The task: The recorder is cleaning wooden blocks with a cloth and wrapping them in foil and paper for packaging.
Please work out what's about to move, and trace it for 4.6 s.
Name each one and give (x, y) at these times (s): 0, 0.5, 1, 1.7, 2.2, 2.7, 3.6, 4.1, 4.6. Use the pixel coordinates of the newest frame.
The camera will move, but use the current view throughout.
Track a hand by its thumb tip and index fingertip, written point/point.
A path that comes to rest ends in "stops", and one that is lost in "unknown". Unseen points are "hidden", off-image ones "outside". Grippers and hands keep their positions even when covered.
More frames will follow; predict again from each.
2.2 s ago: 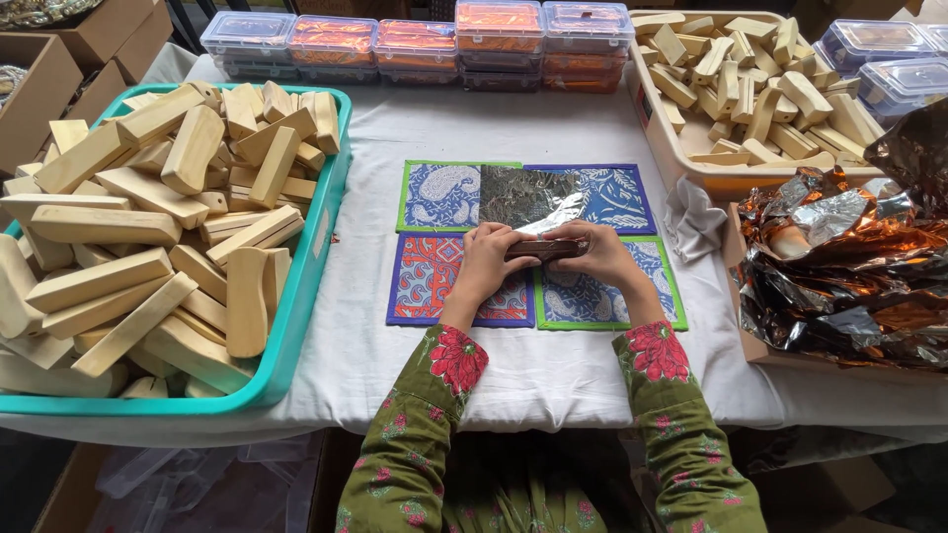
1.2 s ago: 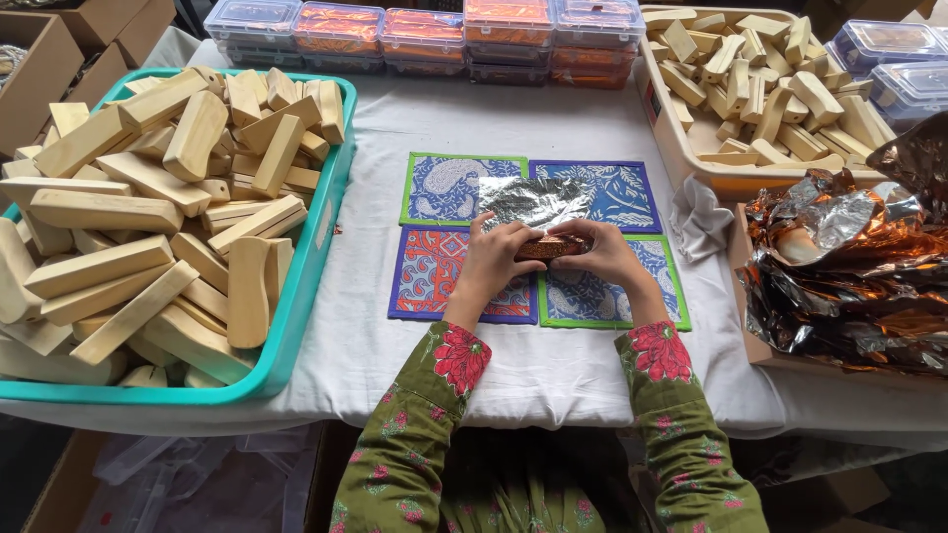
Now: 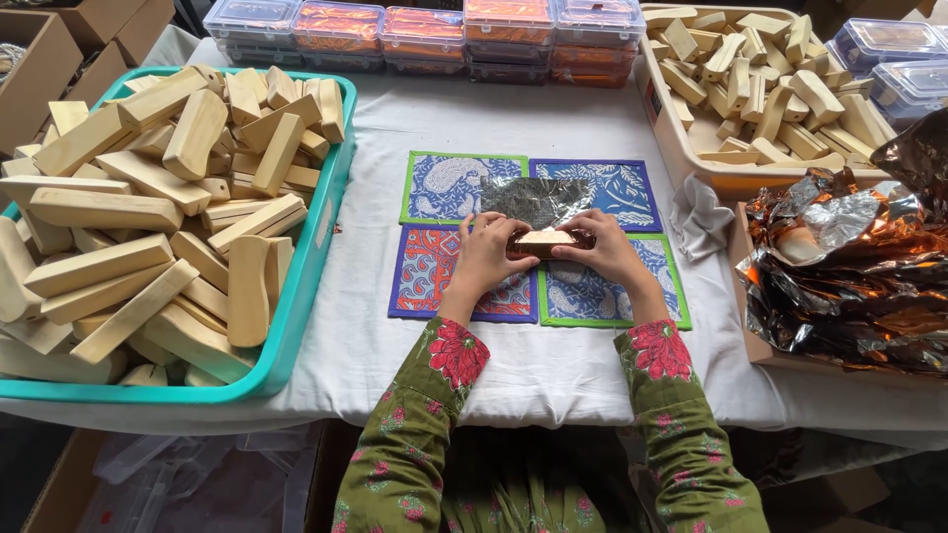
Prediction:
copper foil-wrapped block: (545, 243) (543, 246) (545, 242) (543, 243) (548, 247) (547, 249) (545, 245) (556, 215) (557, 204)
left hand: (536, 263)/(526, 230) (535, 267)/(524, 234) (538, 257)/(513, 238) (536, 245)/(509, 240) (545, 258)/(537, 234) (547, 257)/(530, 245) (535, 267)/(519, 237) (544, 244)/(526, 225) (549, 236)/(552, 228)
right hand: (553, 257)/(559, 230) (557, 272)/(556, 233) (556, 260)/(565, 237) (556, 245)/(569, 238) (556, 239)/(566, 227) (552, 268)/(554, 237) (551, 250)/(563, 233) (587, 210)/(590, 187) (577, 212)/(567, 211)

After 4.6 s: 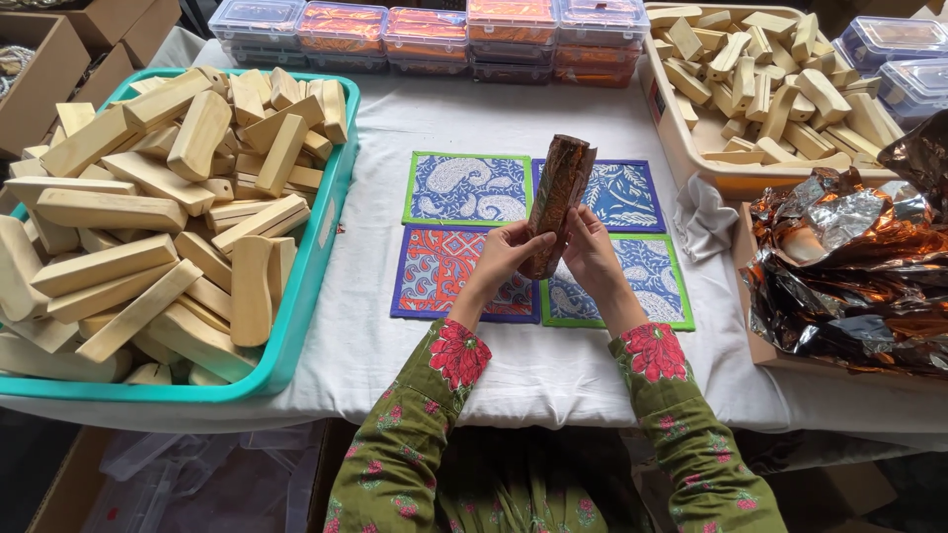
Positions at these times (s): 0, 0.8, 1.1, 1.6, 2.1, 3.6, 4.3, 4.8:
copper foil-wrapped block: (557, 204) (554, 212) (542, 248) (539, 254) (548, 251) (561, 245) (550, 244) (546, 247)
left hand: (549, 236)/(552, 229) (543, 238)/(541, 221) (528, 221)/(512, 200) (536, 248)/(526, 245) (549, 269)/(538, 248) (546, 259)/(532, 240) (544, 255)/(533, 237) (539, 260)/(535, 234)
right hand: (577, 212)/(567, 211) (576, 211)/(568, 215) (548, 249)/(553, 240) (541, 259)/(541, 245) (550, 254)/(545, 240) (598, 217)/(621, 184) (552, 260)/(549, 230) (555, 262)/(544, 229)

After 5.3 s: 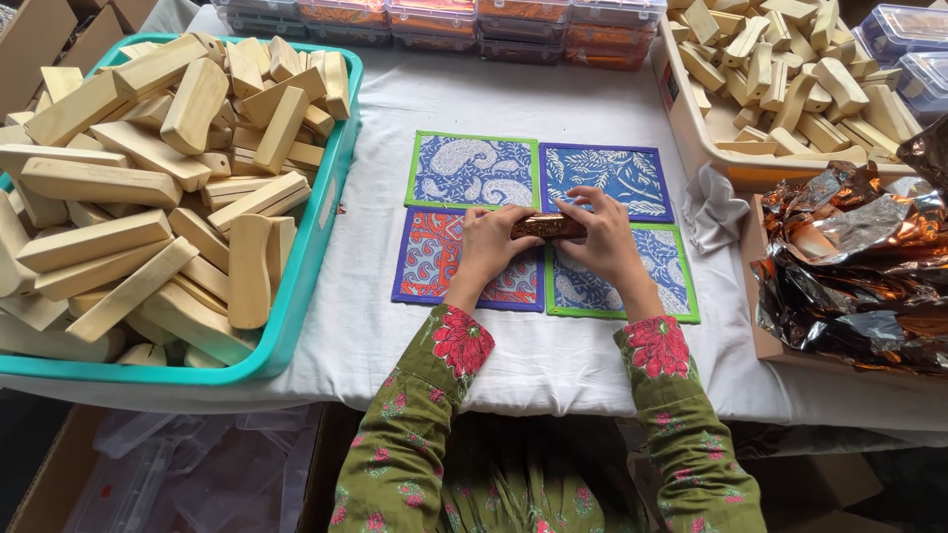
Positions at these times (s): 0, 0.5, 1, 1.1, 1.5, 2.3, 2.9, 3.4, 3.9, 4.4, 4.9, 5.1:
copper foil-wrapped block: (550, 227) (546, 223) (556, 221) (553, 221) (546, 204) (474, 144) (451, 143) (450, 138) (452, 138) (445, 131) (436, 132) (436, 132)
white cleaning cloth: (714, 207) (714, 207) (714, 207) (714, 207) (714, 207) (714, 207) (714, 207) (714, 207) (714, 207) (714, 207) (723, 175) (647, 178)
left hand: (542, 241)/(538, 214) (545, 239)/(532, 213) (545, 239)/(549, 193) (545, 239)/(543, 194) (536, 225)/(524, 186) (459, 152)/(441, 150) (427, 143)/(420, 160) (431, 148)/(391, 131) (428, 147)/(396, 135) (412, 140)/(379, 134) (518, 162)/(517, 149) (575, 202)/(566, 176)
right hand: (561, 246)/(556, 202) (558, 237)/(559, 200) (562, 235)/(567, 199) (561, 236)/(568, 200) (552, 223)/(561, 181) (489, 141)/(495, 116) (467, 129)/(475, 125) (460, 125)/(477, 101) (473, 97)/(491, 89) (568, 153)/(584, 128) (699, 203)/(706, 197) (648, 183)/(650, 174)

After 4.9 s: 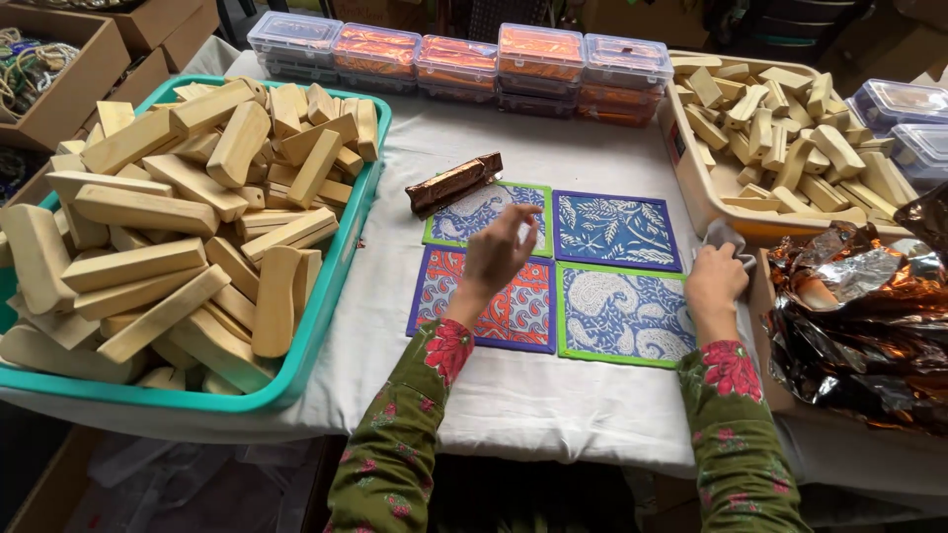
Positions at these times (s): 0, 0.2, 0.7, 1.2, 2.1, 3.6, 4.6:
white cleaning cloth: (723, 241) (652, 244) (582, 249) (576, 275) (583, 291) (550, 299) (554, 290)
left hand: (531, 223)/(531, 212) (584, 264)/(576, 239) (563, 261)/(560, 241) (561, 267)/(554, 258) (571, 277)/(549, 273) (578, 320)/(579, 281) (582, 318)/(582, 280)
right hand: (700, 264)/(706, 258) (652, 245)/(654, 236) (576, 260)/(577, 251) (613, 238)/(599, 238) (619, 264)/(618, 237) (743, 211)/(753, 196) (763, 204)/(756, 198)

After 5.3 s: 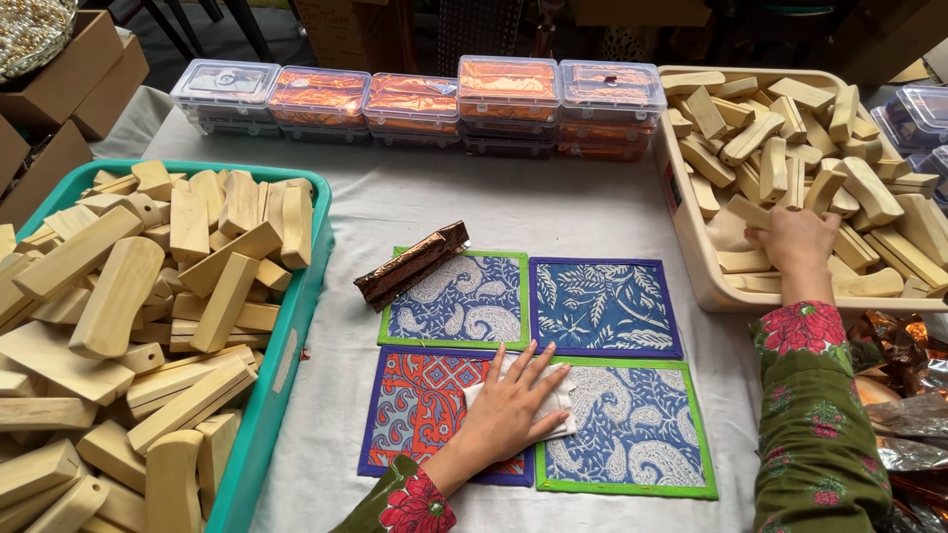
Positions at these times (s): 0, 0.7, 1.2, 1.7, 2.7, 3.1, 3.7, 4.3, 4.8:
white cleaning cloth: (526, 403) (538, 404) (538, 425) (527, 310) (534, 362) (522, 356) (628, 307) (627, 304) (568, 340)
pale wooden block: hidden (767, 151) (545, 318) (556, 376) (556, 376) (556, 376) (556, 376) (536, 347) (562, 343)
pale wooden block: hidden (689, 184) (519, 440) stops
left hand: (567, 417)/(566, 365) (555, 381)/(536, 337) (534, 416)/(526, 402) (531, 348)/(517, 345) (496, 337)/(475, 309) (495, 349)/(488, 332) (517, 375)/(507, 346) (525, 346)/(518, 336) (563, 380)/(558, 358)
right hand: (744, 233)/(771, 226) (740, 152)/(727, 153) (536, 343)/(544, 314) (586, 317)/(561, 321) (565, 344)/(576, 317) (514, 399)/(517, 367) (657, 319)/(633, 303) (661, 312)/(637, 293) (587, 334)/(569, 313)

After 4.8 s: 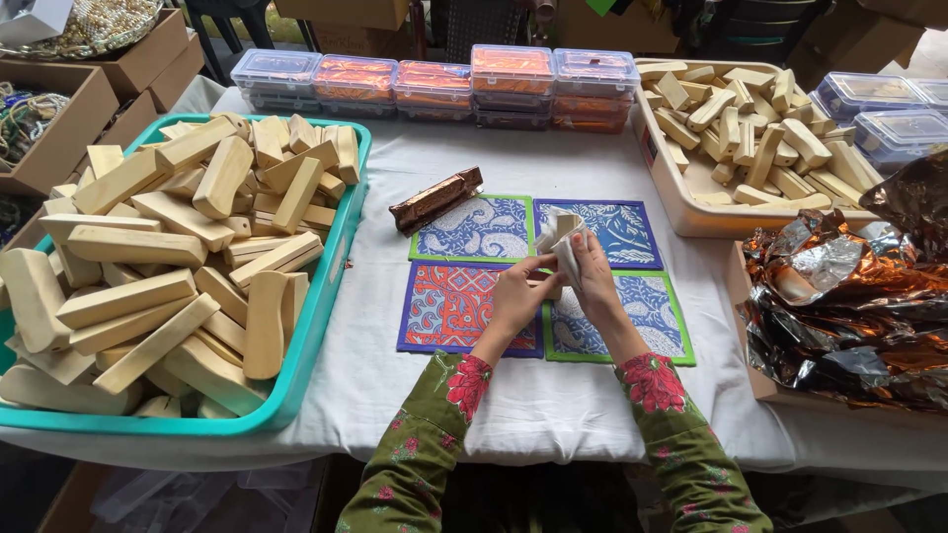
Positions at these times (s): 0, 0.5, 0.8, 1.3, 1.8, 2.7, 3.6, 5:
white cleaning cloth: (564, 247) (545, 255) (571, 256) (572, 255) (598, 240) (609, 247) (552, 264) (587, 251)
pale wooden block: (560, 240) (541, 241) (560, 259) (553, 264) (590, 271) (593, 271) (532, 248) (554, 250)
left hand: (562, 273)/(556, 260) (552, 276)/(510, 215) (557, 278)/(546, 235) (551, 281)/(548, 248) (581, 306)/(578, 283) (571, 290)/(577, 270) (549, 273)/(515, 212) (544, 269)/(537, 241)
right hand: (580, 236)/(565, 228) (557, 248)/(539, 244) (582, 235)/(562, 247) (585, 235)/(567, 248) (618, 231)/(591, 232) (629, 229)/(610, 235) (561, 247)/(544, 246) (603, 233)/(575, 231)

